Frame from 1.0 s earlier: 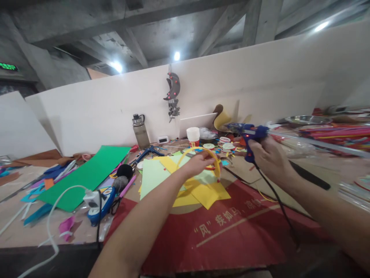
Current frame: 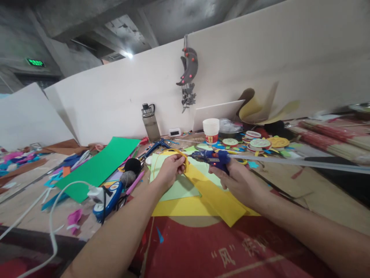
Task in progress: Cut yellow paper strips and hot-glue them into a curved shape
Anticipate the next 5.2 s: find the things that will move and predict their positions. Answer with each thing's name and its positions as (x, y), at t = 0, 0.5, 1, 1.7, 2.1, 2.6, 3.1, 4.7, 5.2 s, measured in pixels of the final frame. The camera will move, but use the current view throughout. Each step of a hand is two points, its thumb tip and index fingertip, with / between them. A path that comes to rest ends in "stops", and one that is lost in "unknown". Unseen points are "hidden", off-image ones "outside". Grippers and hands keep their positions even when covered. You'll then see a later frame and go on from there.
blue hot glue gun: (216, 158) (216, 160) (216, 160) (216, 161) (216, 161) (216, 160) (216, 161) (231, 163) (295, 184)
right hand: (211, 166)/(209, 167) (212, 168)/(211, 172) (211, 168)/(214, 174) (211, 168)/(211, 170) (211, 168)/(211, 169) (212, 168)/(210, 169) (212, 168)/(209, 166) (230, 172)/(224, 160) (311, 165)/(298, 161)

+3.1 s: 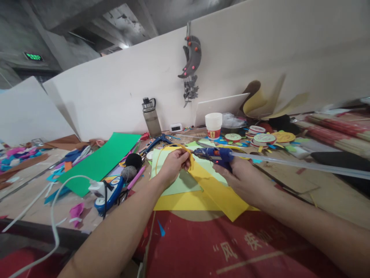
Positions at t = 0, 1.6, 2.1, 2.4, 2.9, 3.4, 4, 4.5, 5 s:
blue hot glue gun: (219, 155) (234, 158) (301, 179) (303, 181) (307, 187) stops
curved yellow paper strip: (182, 148) (178, 145) (177, 146) (177, 146) (175, 143) (177, 145) stops
left hand: (193, 151)/(191, 157) (187, 150)/(184, 151) (186, 151)/(184, 152) (187, 151)/(185, 152) (185, 148)/(184, 147) (187, 148)/(186, 145) stops
right hand: (214, 162)/(211, 161) (233, 167)/(227, 155) (322, 158)/(307, 154) unknown

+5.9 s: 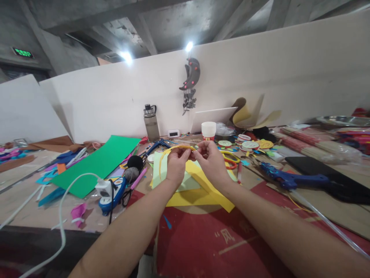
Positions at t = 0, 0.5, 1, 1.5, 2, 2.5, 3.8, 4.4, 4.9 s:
curved yellow paper strip: (185, 146) (185, 147) (184, 146) (184, 146) (183, 146) (182, 145) (186, 148) (185, 153) (192, 138)
left hand: (191, 149)/(191, 149) (195, 149)/(195, 149) (193, 148)/(192, 147) (191, 148)/(190, 149) (189, 147)/(189, 149) (188, 147)/(186, 148) (195, 150)/(194, 151) (195, 151)/(194, 153) (199, 152)/(198, 156)
right hand: (194, 151)/(198, 148) (196, 151)/(199, 153) (194, 151)/(198, 147) (197, 152)/(198, 145) (195, 155)/(191, 149) (200, 150)/(200, 153) (199, 150)/(201, 155) (198, 153)/(198, 157) (203, 148)/(198, 149)

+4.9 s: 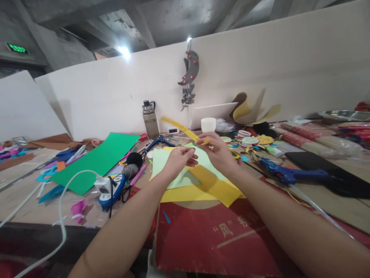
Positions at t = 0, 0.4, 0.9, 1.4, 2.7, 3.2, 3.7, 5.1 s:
curved yellow paper strip: (191, 134) (188, 143) (192, 157) (197, 152) (191, 162) (191, 157) (190, 158) (195, 161)
left hand: (198, 148)/(197, 152) (171, 136)/(181, 142) (181, 138)/(183, 144) (188, 150)/(187, 155) (191, 164)/(193, 161) (187, 158)/(189, 160) (187, 156)/(190, 158) (188, 160)/(191, 162)
right hand: (201, 144)/(197, 145) (203, 139)/(201, 140) (205, 136)/(201, 146) unknown

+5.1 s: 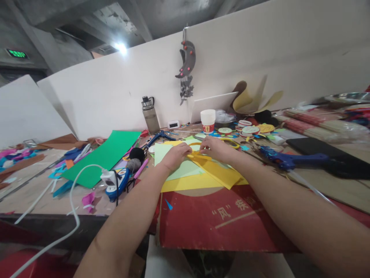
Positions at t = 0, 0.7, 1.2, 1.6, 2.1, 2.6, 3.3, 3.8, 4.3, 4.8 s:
curved yellow paper strip: (195, 153) (193, 152) (190, 138) (186, 139) (183, 140) (190, 136) (185, 133) (191, 131) (193, 131) (192, 134)
left hand: (188, 152)/(192, 154) (190, 154)/(192, 156) (190, 148)/(188, 133) (188, 153)/(189, 136) (187, 152)/(187, 137) (185, 137)/(187, 141) (183, 141)/(185, 142) (190, 142)/(191, 142) stops
right hand: (200, 151)/(200, 153) (197, 155)/(194, 153) (197, 143)/(195, 145) (195, 143)/(193, 147) (193, 147)/(186, 149) (197, 143)/(190, 143) (203, 130)/(200, 130) (197, 141)/(196, 143) (201, 133)/(197, 135) (199, 137)/(195, 134)

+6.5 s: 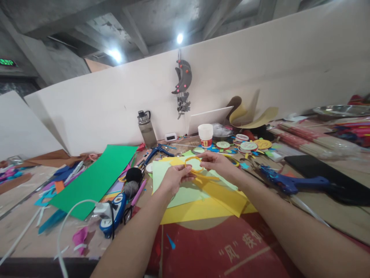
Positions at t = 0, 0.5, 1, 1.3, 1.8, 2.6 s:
curved yellow paper strip: (193, 157) (193, 156) (191, 155) (189, 155) (180, 160) (178, 163)
left hand: (193, 166)/(194, 167) (193, 166)/(193, 166) (181, 156)/(190, 163) (179, 160)/(183, 161) (188, 161)/(187, 166) (189, 165)/(185, 163)
right hand: (199, 164)/(196, 158) (199, 161)/(197, 157) (201, 159)/(201, 161) (200, 160)/(199, 160) (193, 168)/(194, 174) (286, 179)/(288, 181)

